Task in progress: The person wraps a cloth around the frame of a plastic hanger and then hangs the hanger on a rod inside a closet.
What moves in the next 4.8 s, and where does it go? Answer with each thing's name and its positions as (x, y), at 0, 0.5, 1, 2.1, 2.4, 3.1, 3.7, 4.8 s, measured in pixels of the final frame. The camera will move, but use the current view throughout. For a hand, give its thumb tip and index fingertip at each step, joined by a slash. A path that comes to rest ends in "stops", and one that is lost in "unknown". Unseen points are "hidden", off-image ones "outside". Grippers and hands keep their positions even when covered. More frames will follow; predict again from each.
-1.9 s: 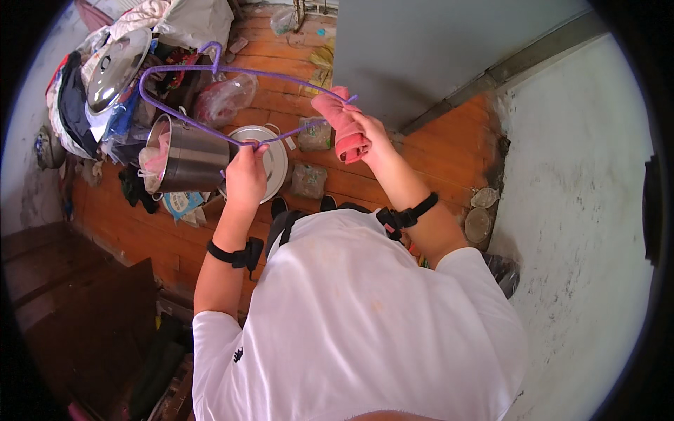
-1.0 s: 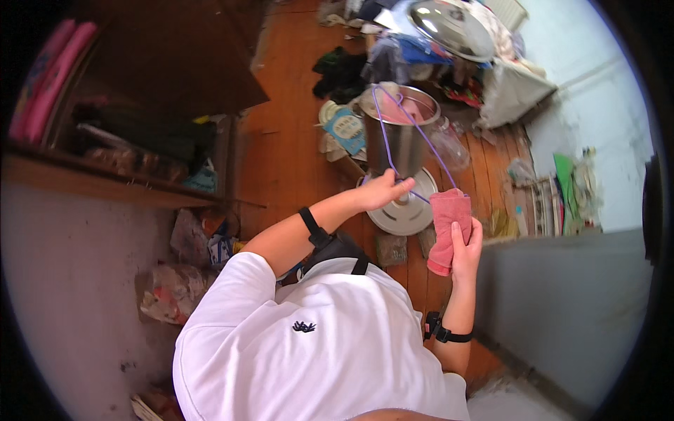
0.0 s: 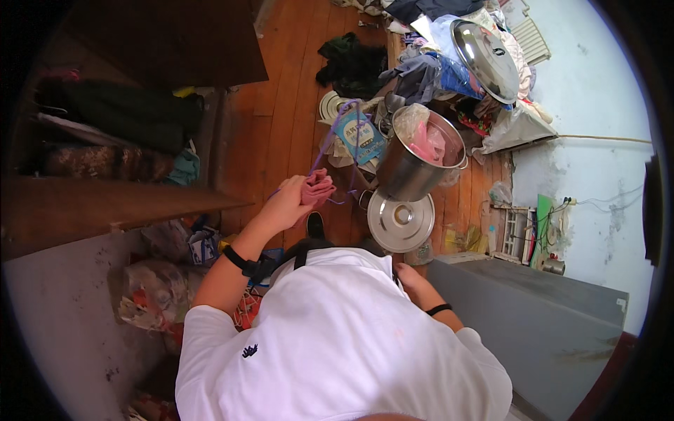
purple plastic hanger: (332, 158) (262, 155) (203, 137) (170, 111) (150, 103) (125, 103) (131, 82) outside
pink cloth: (317, 188) (264, 194) (227, 182) (204, 160) (183, 152) (163, 136) (167, 117) (176, 97)
smartphone in a dark red case: hidden hidden hidden (260, 38) (226, 22) (248, 50) hidden hidden
left hand: (315, 204)/(311, 182) (269, 200)/(260, 184) (231, 186)/(221, 167) (205, 153)/(195, 147) (184, 146)/(172, 141) (167, 130)/(155, 128) (173, 113)/(163, 107) (182, 98)/(166, 95)
right hand: (386, 270)/(383, 270) (368, 224)/(369, 211) (351, 193)/(338, 188) (269, 22)/(242, 31) (236, 4)/(210, 17) (242, 42)/(241, 52) (265, 75)/(268, 79) outside

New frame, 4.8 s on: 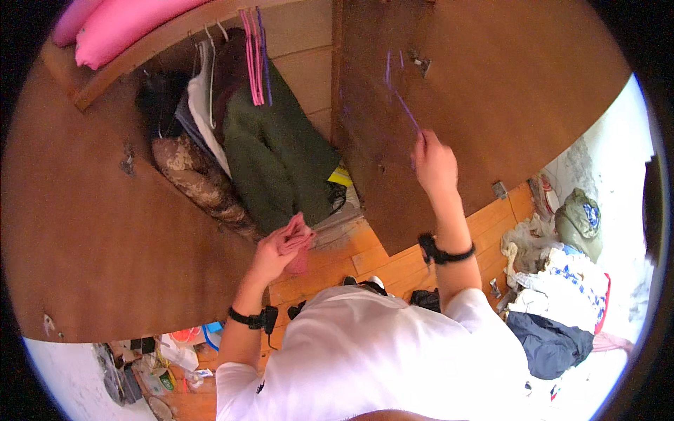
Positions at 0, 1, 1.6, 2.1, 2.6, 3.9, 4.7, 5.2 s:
purple plastic hanger: (402, 105) (370, 112) (328, 184) (306, 180) (387, 79) (323, 18) hidden hidden
purple plastic hanger: (265, 61) (265, 61) (265, 61) (265, 61) (265, 61) (271, 45) (309, 43) (391, 194)
pink cloth: (296, 240) (274, 249) (311, 211) (310, 212) (277, 235) (261, 275) (269, 259) (296, 245)
left hand: (297, 249)/(295, 226) (276, 253)/(265, 229) (314, 210)/(315, 200) (299, 204)/(296, 184) (270, 229)/(265, 207) (258, 270)/(250, 255) (272, 258)/(264, 241) (302, 249)/(292, 226)
right hand: (419, 138)/(423, 136) (384, 107)/(387, 104) (370, 177)/(389, 143) (338, 245)/(338, 208) (387, 112)/(386, 106) (282, 66)/(286, 71) (353, 43)/(342, 41) (403, 204)/(397, 207)

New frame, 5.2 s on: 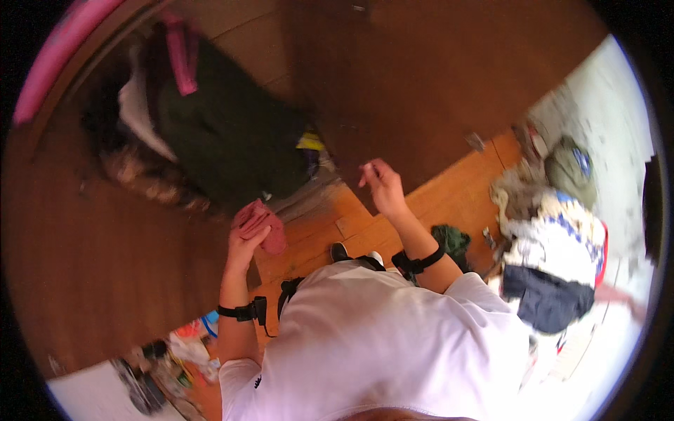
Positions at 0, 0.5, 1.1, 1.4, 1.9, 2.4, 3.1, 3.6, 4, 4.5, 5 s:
purple plastic hanger: (350, 212) (398, 263) (442, 330) (485, 340) (462, 347) (458, 358) (457, 354) (458, 360) (459, 368) (469, 371) (473, 374)
pink cloth: (261, 225) (342, 235) (427, 315) (457, 350) (440, 400) (457, 378) (463, 373) (454, 382) (436, 383) (424, 394) (434, 390)
left hand: (268, 229)/(255, 206) (342, 241)/(356, 222) (428, 317)/(443, 311) (459, 355)/(471, 349) (468, 356)/(482, 345) (468, 356)/(469, 356) (467, 347)/(464, 349) (447, 318)/(472, 333) (443, 320)/(465, 333) (450, 309)/(475, 329) (454, 311)/(479, 330)
right hand: (367, 165)/(361, 169) (453, 294)/(444, 291) (472, 387)/(473, 378) (456, 371)/(473, 375) (444, 396)/(449, 398) (466, 382)/(469, 385) (459, 369)/(477, 374) (458, 377)/(470, 384) (443, 377)/(453, 383) (432, 390)/(441, 395) (439, 387)/(449, 392)

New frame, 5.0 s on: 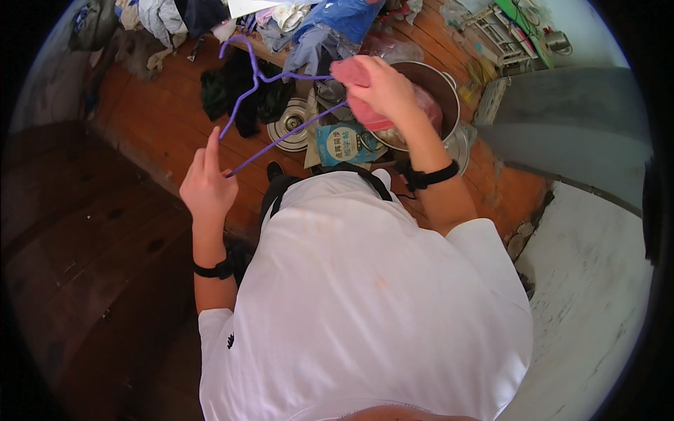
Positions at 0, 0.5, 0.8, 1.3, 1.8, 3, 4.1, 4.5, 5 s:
purple plastic hanger: (276, 105) (292, 118) (296, 118) (285, 122) (270, 125) (271, 96) (277, 99) stops
pink cloth: (359, 91) (328, 101) (320, 102) (361, 107) (393, 109) (417, 92) (360, 90) (354, 85) (335, 98)
left hand: (221, 173)/(219, 127) (236, 170)/(241, 125) (239, 168)/(248, 124) (227, 183)/(227, 139) (212, 188)/(209, 147) (221, 183)/(204, 138) (231, 183)/(217, 136) (233, 179)/(219, 134) (240, 172)/(231, 127)
right hand: (350, 86)/(357, 60) (315, 94)/(321, 66) (305, 98)/(309, 68) (349, 105)/(351, 77) (379, 98)/(376, 78) (409, 82)/(421, 49) (361, 106)/(357, 72) (358, 101)/(353, 62) (344, 112)/(330, 88)

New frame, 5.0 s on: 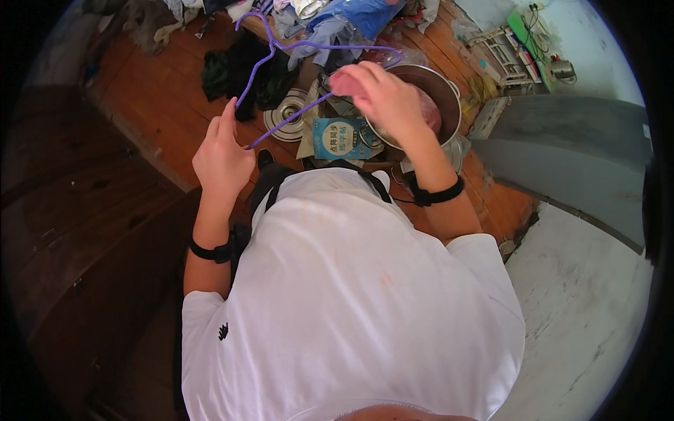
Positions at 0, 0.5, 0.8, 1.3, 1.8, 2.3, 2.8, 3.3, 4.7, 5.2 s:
purple plastic hanger: (293, 76) (305, 62) (318, 58) (302, 65) (299, 72) (273, 88) (264, 89) (303, 17) (285, 72) (321, 74)
pink cloth: (348, 84) (289, 115) (310, 100) (279, 123) (291, 120) (341, 103) (338, 96) (312, 95) (358, 71) (369, 86)
left hand: (239, 145)/(239, 97) (263, 132)/(249, 92) (251, 111)/(254, 124) (250, 97)/(259, 118) (226, 102)/(234, 119) (178, 129)/(189, 147) (166, 136)/(178, 156) (246, 131)/(233, 106) (226, 131)/(234, 141) (244, 116)/(246, 129)
right hand: (353, 100)/(344, 74) (306, 123)/(288, 108) (324, 112)/(307, 94) (293, 129)/(276, 112) (298, 124)/(282, 101) (340, 109)/(331, 86) (342, 106)/(332, 83) (297, 74)/(303, 49) (364, 43)/(362, 38) (379, 59)/(368, 58)

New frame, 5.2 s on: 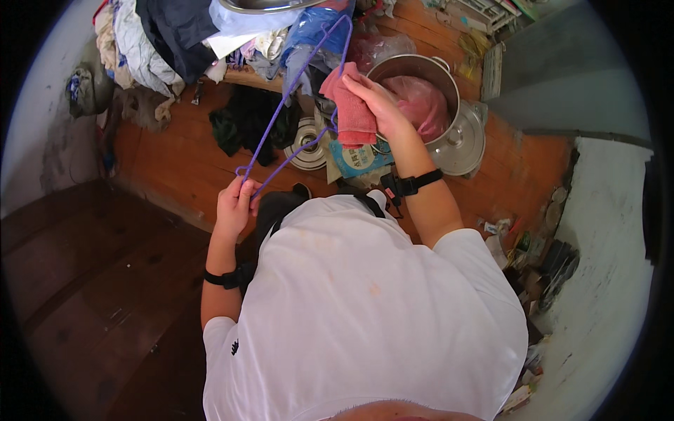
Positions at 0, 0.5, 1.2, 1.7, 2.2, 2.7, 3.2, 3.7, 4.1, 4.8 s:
purple plastic hanger: (303, 114) (306, 114) (321, 152) (327, 144) (323, 106) (338, 100) (298, 93) (261, 105) (261, 121) (245, 114)
pink cloth: (351, 105) (343, 118) (364, 80) (389, 96) (362, 138) (376, 145) (346, 114) (333, 126) (338, 163) (324, 156)
left hand: (252, 179)/(260, 188) (254, 165)/(270, 175) (255, 185)/(265, 199) (264, 183)/(274, 198) (259, 151)/(276, 169) (269, 136)/(283, 158) (243, 138)/(268, 154) (216, 166)/(242, 178) (204, 177)/(228, 196) (194, 171)/(218, 188)
right hand: (346, 77)/(338, 78) (336, 92)/(337, 83) (364, 87)/(358, 64) (380, 72)/(388, 59) (350, 117)/(355, 102) (363, 142)/(371, 120) (350, 128)/(353, 103) (347, 122)/(326, 116) (349, 148)/(326, 150) (342, 152)/(312, 153)

